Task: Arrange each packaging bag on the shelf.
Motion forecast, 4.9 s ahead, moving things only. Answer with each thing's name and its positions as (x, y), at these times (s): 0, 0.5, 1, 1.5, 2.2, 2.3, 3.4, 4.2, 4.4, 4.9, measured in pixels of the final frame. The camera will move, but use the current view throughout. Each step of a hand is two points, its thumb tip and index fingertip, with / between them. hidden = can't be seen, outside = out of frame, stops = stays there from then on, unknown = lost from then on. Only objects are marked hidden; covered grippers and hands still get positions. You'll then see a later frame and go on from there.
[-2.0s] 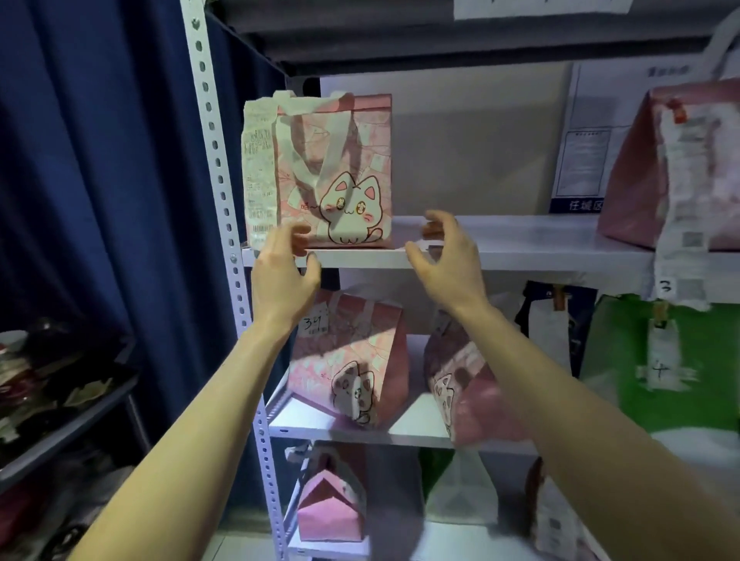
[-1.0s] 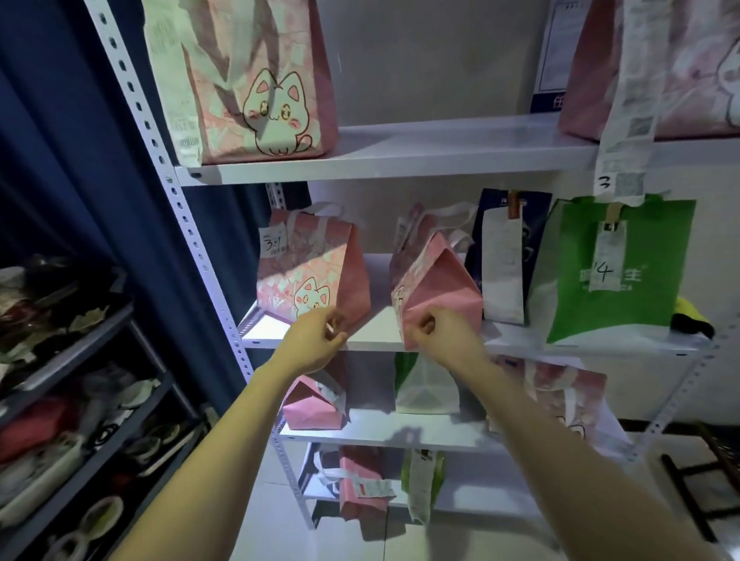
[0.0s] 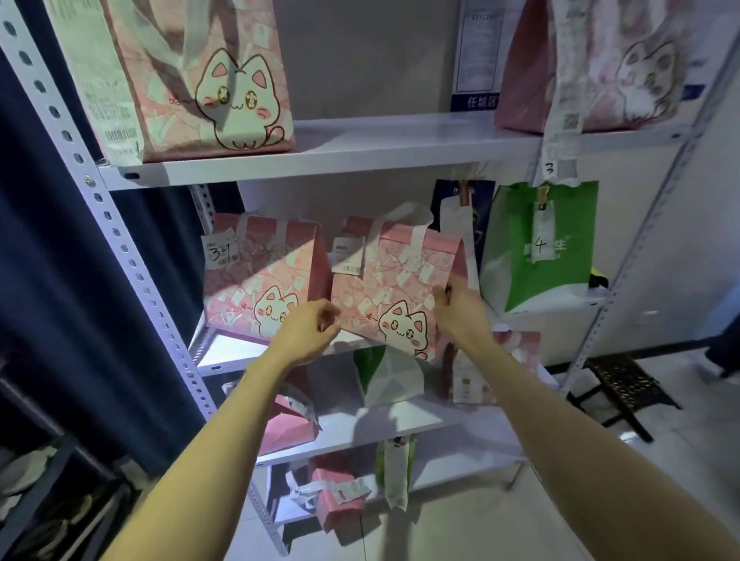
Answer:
plain pink bag with receipt 366: (289, 419) (289, 419) (289, 419) (289, 419) (289, 419) (289, 419) (285, 403) (279, 397) stops
left hand: (339, 324)/(339, 314) (338, 377)/(335, 366) (405, 467)/(399, 452) (313, 511)/(308, 500) (214, 497)/(216, 493) (208, 489)/(212, 485) (240, 410)/(244, 418) (259, 462)/(255, 450) (300, 512)/(298, 511) (333, 498)/(328, 515)
right hand: (439, 288)/(440, 293) (457, 348)/(454, 345) (516, 469)/(516, 465) (420, 487)/(418, 482) (291, 472)/(291, 480) (273, 453)/(276, 468) (337, 452)/(316, 453) (360, 499)/(350, 501) (378, 519)/(366, 522) (402, 525)/(391, 531)

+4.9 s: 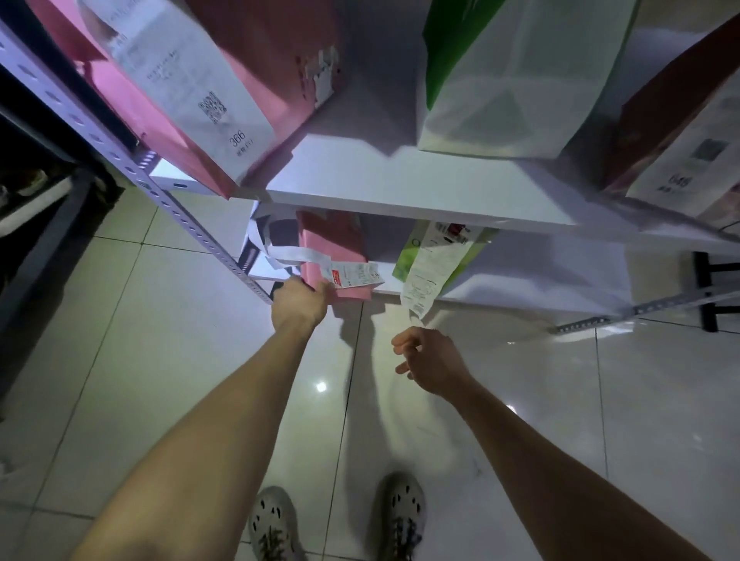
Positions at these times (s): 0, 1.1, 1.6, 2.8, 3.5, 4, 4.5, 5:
plain pink bag with receipt marked 2: (335, 254) (111, 376) hidden hidden hidden hidden hidden hidden
left hand: (322, 278)/(309, 295) outside unknown
right hand: (414, 349)/(395, 350) (206, 367)/(232, 362) unknown

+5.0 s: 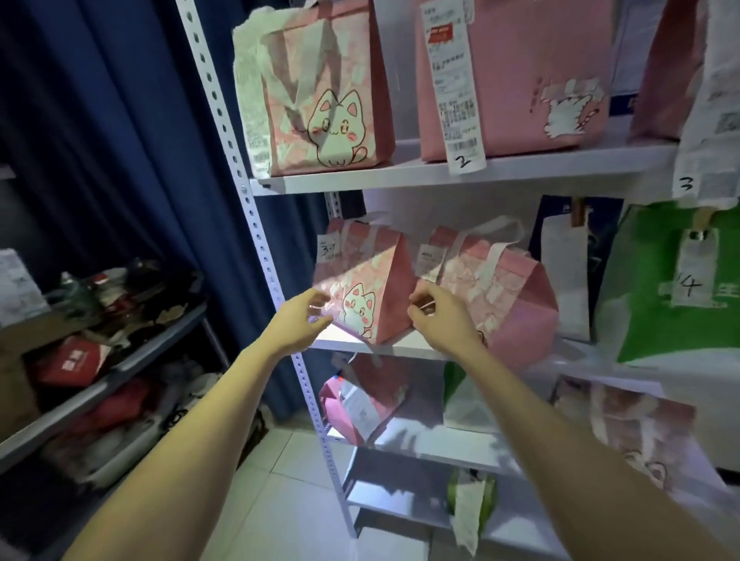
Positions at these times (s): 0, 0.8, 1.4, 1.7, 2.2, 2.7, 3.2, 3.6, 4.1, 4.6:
pink cat-print bag with small barcode label: (497, 295) (497, 295) (497, 295) (478, 301) (479, 321) (414, 526) outside outside (379, 545) (379, 521)
left hand: (332, 315)/(330, 299) (326, 314)/(328, 301) (389, 299)/(394, 290) (431, 322)/(434, 310) (379, 396)/(383, 383) (341, 510)/(338, 473) (326, 535)/(334, 535) outside/(330, 560) outside/(337, 550) (351, 546)/(348, 522)
right hand: (412, 308)/(411, 302) (379, 319)/(391, 312) (455, 292)/(456, 292) (495, 313)/(523, 320) (511, 363)/(513, 370) outside outside outside outside/(436, 551) (424, 557)/(425, 526)

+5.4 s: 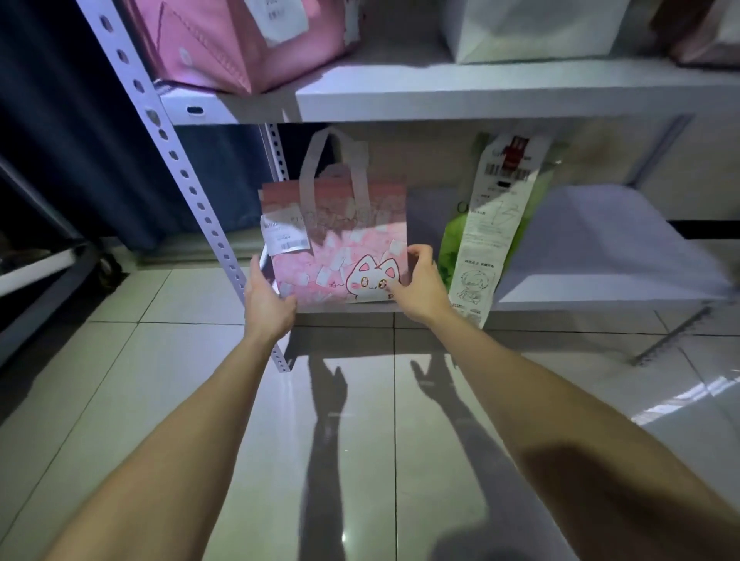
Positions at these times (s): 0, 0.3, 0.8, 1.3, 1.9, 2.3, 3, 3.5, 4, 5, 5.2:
pink cat-print bag with small barcode label: (336, 243) (354, 240) stops
narrow light green bag with long receipt: (495, 220) (495, 220) (493, 223) (532, 261) (658, 176) (666, 119) outside outside outside stops
left hand: (302, 294)/(263, 254) (334, 279)/(322, 254) (446, 248)/(429, 215) (485, 257)/(485, 255) (590, 131)/(584, 140) (591, 58)/(581, 73) outside (377, 54)/outside (339, 52)/outside outside outside
right hand: (393, 282)/(408, 254) (456, 277)/(463, 266) (506, 241)/(506, 243) (559, 262)/(547, 264) outside/(706, 185) outside/(718, 116) outside (431, 1)/outside (466, 55)/(462, 25) outside outside

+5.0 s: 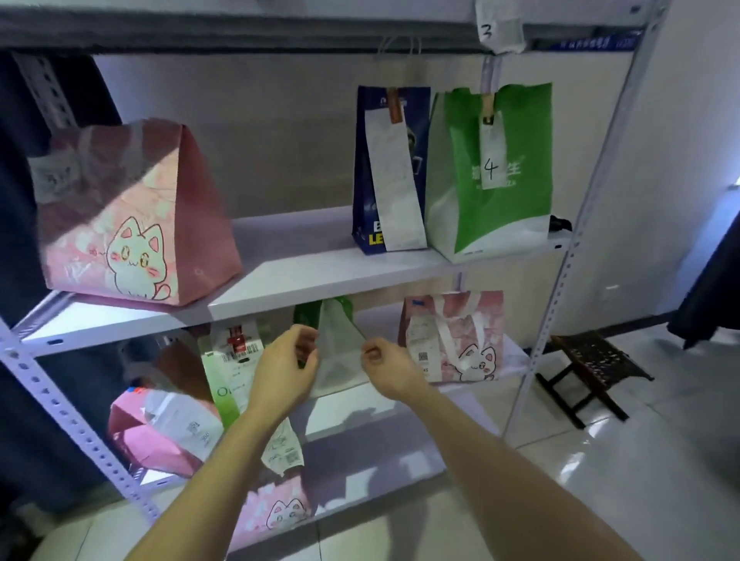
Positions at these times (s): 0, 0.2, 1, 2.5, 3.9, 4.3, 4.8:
green and white Mister Pizza bag with barcode label: (335, 345) (335, 345) (335, 353) (396, 512) (354, 438) (356, 448) (356, 448)
left hand: (315, 351)/(319, 336) (302, 372)/(304, 361) (296, 436)/(296, 426) (309, 517)/(320, 524) (334, 490)/(332, 501) (320, 504)/(311, 491) (241, 473)/(237, 470)
right hand: (369, 359)/(364, 352) (365, 369)/(361, 364) (370, 350)/(368, 357) (442, 517)/(435, 508) (390, 471)/(385, 452) (395, 473)/(398, 461) (318, 432)/(320, 431)

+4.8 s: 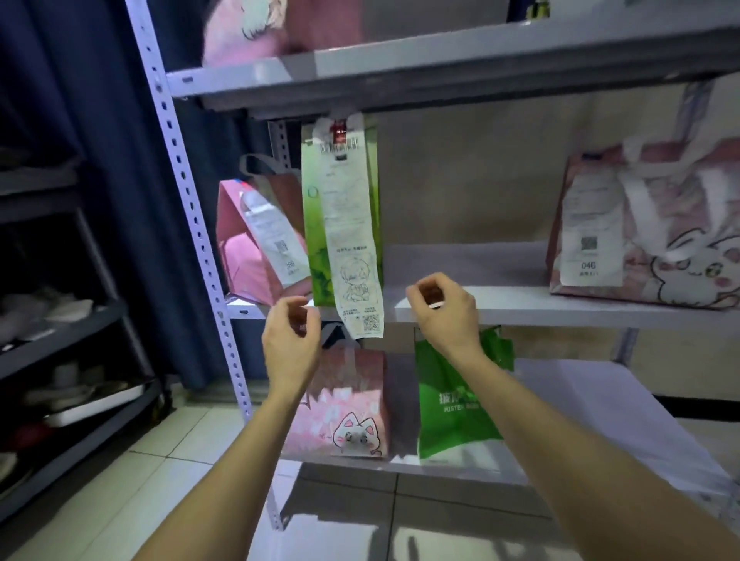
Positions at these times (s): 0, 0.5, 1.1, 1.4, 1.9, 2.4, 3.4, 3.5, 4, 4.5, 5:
narrow light green bag with long receipt: (342, 214) (355, 218) (487, 213) (488, 212) (498, 203) stops
pink cat-print bag with receipt 046: (650, 226) (650, 226) (650, 226) (650, 226) (650, 226) (650, 226) (654, 225) (664, 228) (730, 200) (575, 70) (370, 140)
left hand: (314, 307)/(311, 302) (346, 302)/(331, 265) (445, 307)/(446, 264) (448, 311)/(447, 263) (360, 310)/(363, 282) (376, 287)/(377, 274) (585, 289)/(561, 253) (580, 288)/(564, 254) (615, 242)/(609, 213) (465, 169)/(467, 145) (311, 214)/(311, 192)
right hand: (411, 287)/(415, 292) (365, 284)/(381, 257) (506, 292)/(512, 260) (504, 306)/(512, 271) (450, 256)/(449, 246) (440, 281)/(434, 271) (698, 273)/(728, 274) (717, 280)/outside outside (691, 139)/(705, 149) (471, 202)/(478, 196)

